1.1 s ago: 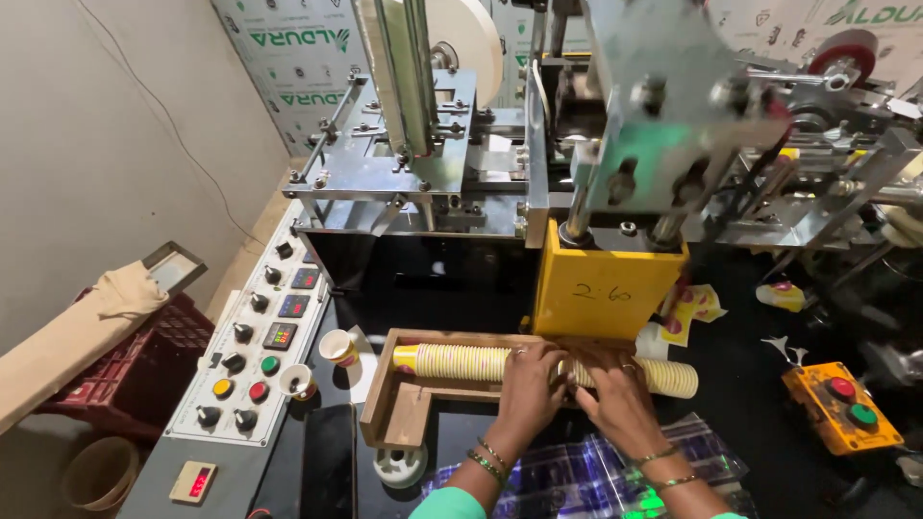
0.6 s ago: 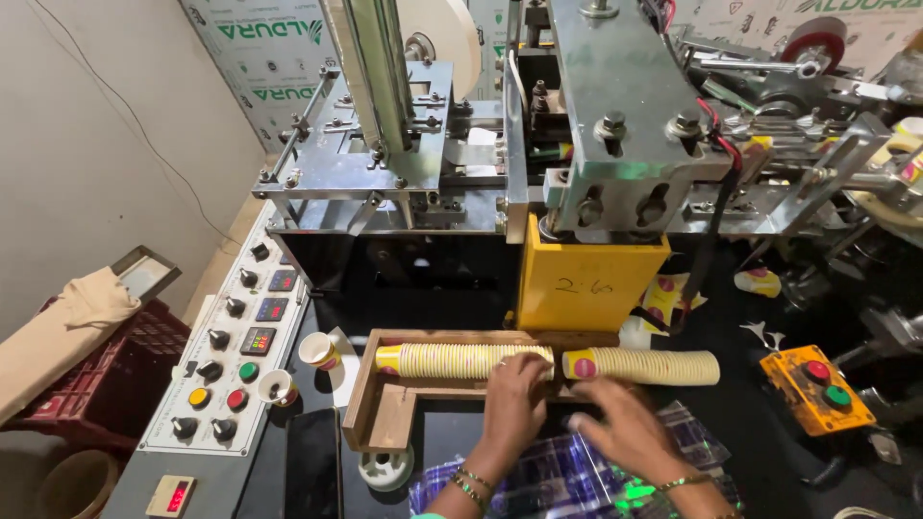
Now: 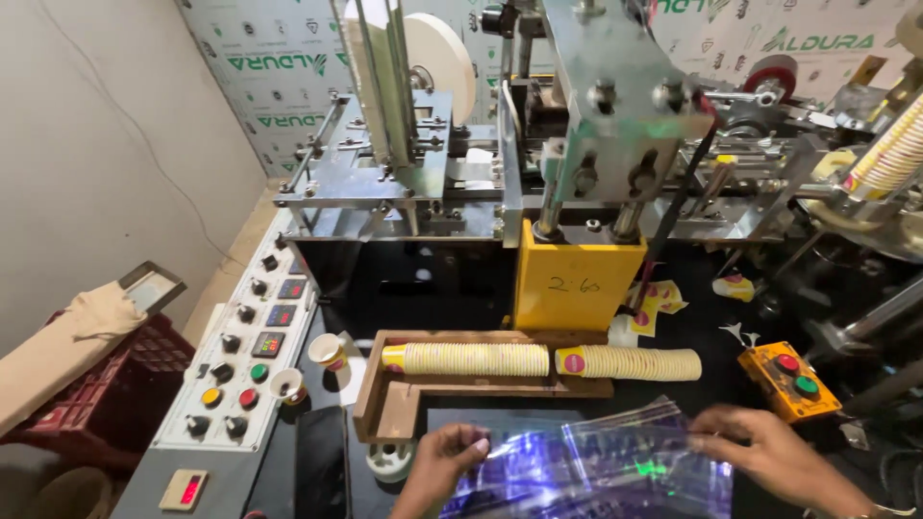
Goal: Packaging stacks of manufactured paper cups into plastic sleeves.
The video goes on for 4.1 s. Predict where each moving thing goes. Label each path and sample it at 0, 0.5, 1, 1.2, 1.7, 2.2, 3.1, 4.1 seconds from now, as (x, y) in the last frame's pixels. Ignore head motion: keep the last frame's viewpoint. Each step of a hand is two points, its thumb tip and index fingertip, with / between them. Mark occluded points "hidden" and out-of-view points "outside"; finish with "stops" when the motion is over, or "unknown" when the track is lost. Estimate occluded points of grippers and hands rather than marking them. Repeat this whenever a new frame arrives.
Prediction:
long stack of yellow paper cups: (466, 359) (466, 359) (466, 359) (466, 359) (466, 359) (466, 359) (466, 359) (485, 393)
clear plastic sleeve with purple print: hidden hidden (558, 471) (558, 470) (560, 475) (569, 463) (559, 464) (485, 422)
pile of purple printed plastic sleeves: (584, 469) (588, 480) (567, 518) stops
left hand: (491, 452)/(491, 446) (489, 457)/(484, 473) (555, 473)/(544, 479) (557, 482)/(550, 483) (558, 509)/(553, 500) (570, 469)/(560, 460) (552, 464)/(541, 453) (422, 382)/(423, 373)
right hand: (691, 444)/(691, 441) (707, 447)/(706, 447) (554, 468)/(564, 472) (562, 463)/(567, 456) (572, 475)/(565, 450) (573, 452)/(583, 441) (586, 455)/(592, 461) (544, 411)/(558, 400)

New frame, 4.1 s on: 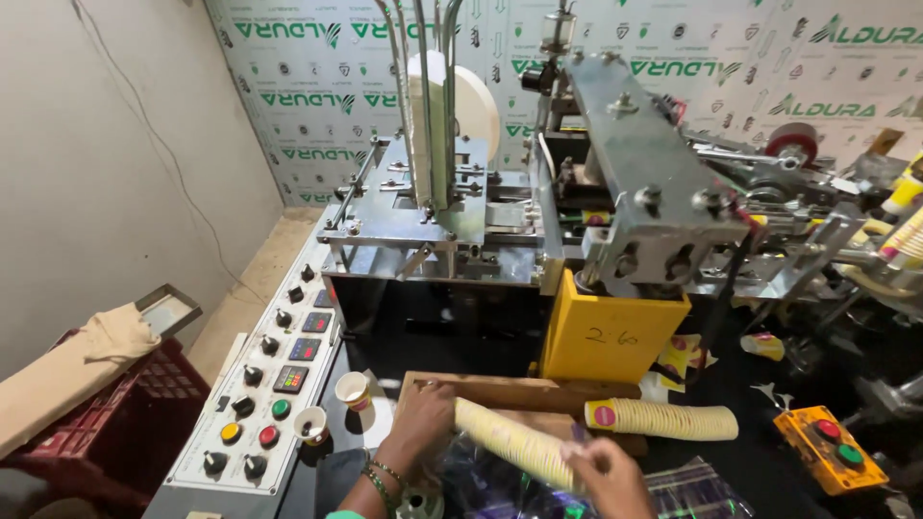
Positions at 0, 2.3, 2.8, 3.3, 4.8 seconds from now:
long stack of yellow paper cups: (516, 443) hidden outside outside outside
clear plastic sleeve with purple print: (512, 473) hidden outside (693, 502) outside

